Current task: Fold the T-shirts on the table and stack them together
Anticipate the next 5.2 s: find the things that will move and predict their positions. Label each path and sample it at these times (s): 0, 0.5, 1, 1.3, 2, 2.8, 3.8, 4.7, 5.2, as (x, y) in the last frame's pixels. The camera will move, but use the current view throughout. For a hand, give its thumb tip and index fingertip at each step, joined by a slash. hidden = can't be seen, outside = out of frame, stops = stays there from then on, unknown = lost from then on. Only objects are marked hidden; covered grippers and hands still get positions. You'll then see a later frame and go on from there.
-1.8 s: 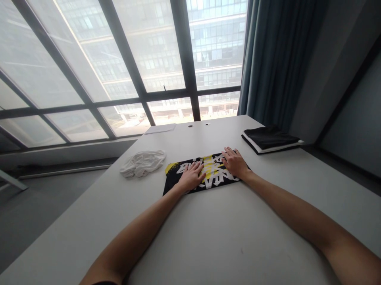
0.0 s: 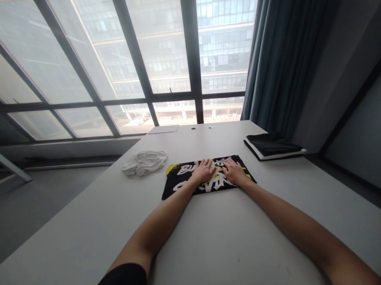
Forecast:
left hand: (217, 167)/(214, 159) (214, 167)/(213, 161) (215, 167)/(214, 161) (216, 166)/(215, 161) (216, 166)/(215, 162) (185, 168)/(184, 163) (204, 177)/(203, 169) (204, 172)/(203, 165) (212, 167)/(209, 161)
right hand: (223, 167)/(223, 162) (214, 167)/(213, 160) (231, 162)/(232, 156) (235, 158)/(233, 153) (229, 163)/(228, 158) (229, 163)/(227, 159) (230, 163)/(228, 158) (215, 173)/(213, 166) (215, 173)/(213, 166)

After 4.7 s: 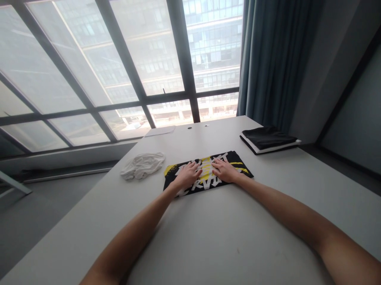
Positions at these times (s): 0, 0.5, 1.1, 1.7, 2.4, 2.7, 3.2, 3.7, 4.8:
left hand: (202, 170)/(200, 164) (209, 165)/(207, 159) (215, 167)/(208, 159) (220, 167)/(216, 159) (228, 175)/(222, 165) (226, 173)/(222, 164) (216, 159)/(216, 154) (220, 164)/(221, 160) (209, 151)/(212, 148)
right hand: (213, 170)/(211, 164) (213, 170)/(210, 164) (221, 163)/(221, 158) (238, 152)/(238, 153) (236, 156)/(239, 157) (233, 158)/(234, 158) (221, 151)/(219, 158) (227, 162)/(228, 168) (226, 153)/(221, 152)

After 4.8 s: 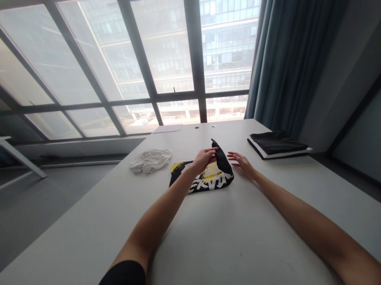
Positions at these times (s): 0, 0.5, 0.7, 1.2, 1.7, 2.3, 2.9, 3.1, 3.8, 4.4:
black T-shirt with white and yellow print: (205, 173) (195, 171) (193, 170) (189, 177) (188, 176) (192, 176) stops
left hand: (216, 152)/(220, 149) (197, 146)/(199, 144) (188, 147)/(190, 145) (177, 173)/(174, 168) (178, 176)/(179, 164) (183, 167)/(186, 160) (190, 170)/(188, 162) (189, 171)/(188, 163) (186, 168)/(183, 161) (197, 178)/(197, 168)
right hand: (233, 155)/(228, 153) (210, 182)/(211, 158) (211, 183)/(208, 162) (212, 189)/(203, 174) (213, 189)/(199, 182) (200, 169)/(197, 163) (197, 165)/(202, 158) (199, 162)/(204, 155) (197, 165)/(199, 157) (200, 168)/(197, 162)

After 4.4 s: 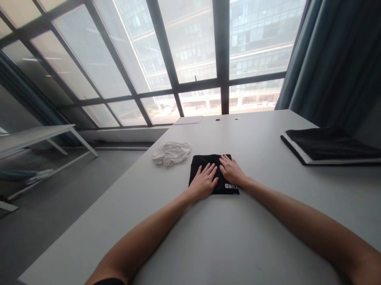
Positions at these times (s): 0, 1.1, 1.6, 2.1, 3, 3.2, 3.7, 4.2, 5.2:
black T-shirt with white and yellow print: (213, 173) (213, 173) (211, 174) (220, 172) (341, 126) (333, 137) (331, 137) (321, 137) (328, 141)
left hand: (218, 177)/(218, 165) (194, 168)/(191, 161) (199, 169)/(195, 169) (203, 167)/(196, 157) (317, 123)/(303, 112) (311, 132)/(297, 124) (312, 134)/(302, 123) (328, 147)/(322, 140) (230, 168)/(230, 160)
right hand: (221, 165)/(218, 158) (232, 165)/(233, 169) (226, 169)/(231, 170) (237, 166)/(237, 163) (365, 117)/(362, 110) (350, 128)/(351, 124) (349, 130)/(346, 128) (321, 126)/(327, 121) (240, 157)/(241, 152)

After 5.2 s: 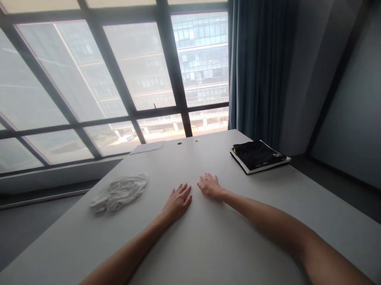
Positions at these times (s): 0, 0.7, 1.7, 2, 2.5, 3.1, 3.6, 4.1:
white T-shirt: (120, 193) (120, 193) (120, 193) (120, 193) (120, 193) (122, 194) (173, 188) (189, 185)
left hand: (190, 197)/(190, 188) (191, 197)/(193, 188) (191, 198)/(192, 189) (191, 200)/(193, 190) (177, 189)/(177, 182) (130, 192)/(124, 191) (175, 190)/(171, 179) (177, 191)/(178, 185)
right hand: (198, 183)/(200, 177) (231, 159)/(230, 154) (215, 177)/(216, 169) (198, 195)/(198, 186) (200, 195)/(199, 188) (200, 195)/(199, 188) (198, 195)/(194, 187) (207, 189)/(205, 190)

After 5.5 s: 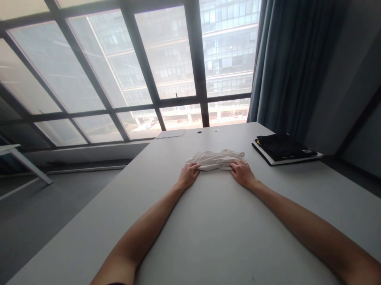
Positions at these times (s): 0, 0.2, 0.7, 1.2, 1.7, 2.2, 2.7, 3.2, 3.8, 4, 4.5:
white T-shirt: (215, 161) (216, 161) (216, 163) (216, 161) (215, 166) (218, 166) (212, 166) (212, 162) (215, 170) (214, 169) (217, 170)
left hand: (196, 170)/(201, 164) (191, 168)/(196, 163) (189, 161)/(188, 159) (196, 167)/(198, 164) (187, 160)/(189, 160) (200, 170)/(201, 166) (191, 151)/(194, 143) (203, 174)/(205, 168) (205, 165)/(209, 161) (202, 164)/(203, 160) (209, 162)/(211, 160)
right hand: (231, 170)/(229, 167) (236, 167)/(232, 166) (243, 160)/(240, 158) (236, 165)/(235, 159) (241, 158)/(240, 162) (235, 171)/(233, 167) (233, 144)/(232, 140) (229, 165)/(228, 165) (215, 176)/(216, 169) (219, 175)/(218, 169) (223, 169)/(222, 167)

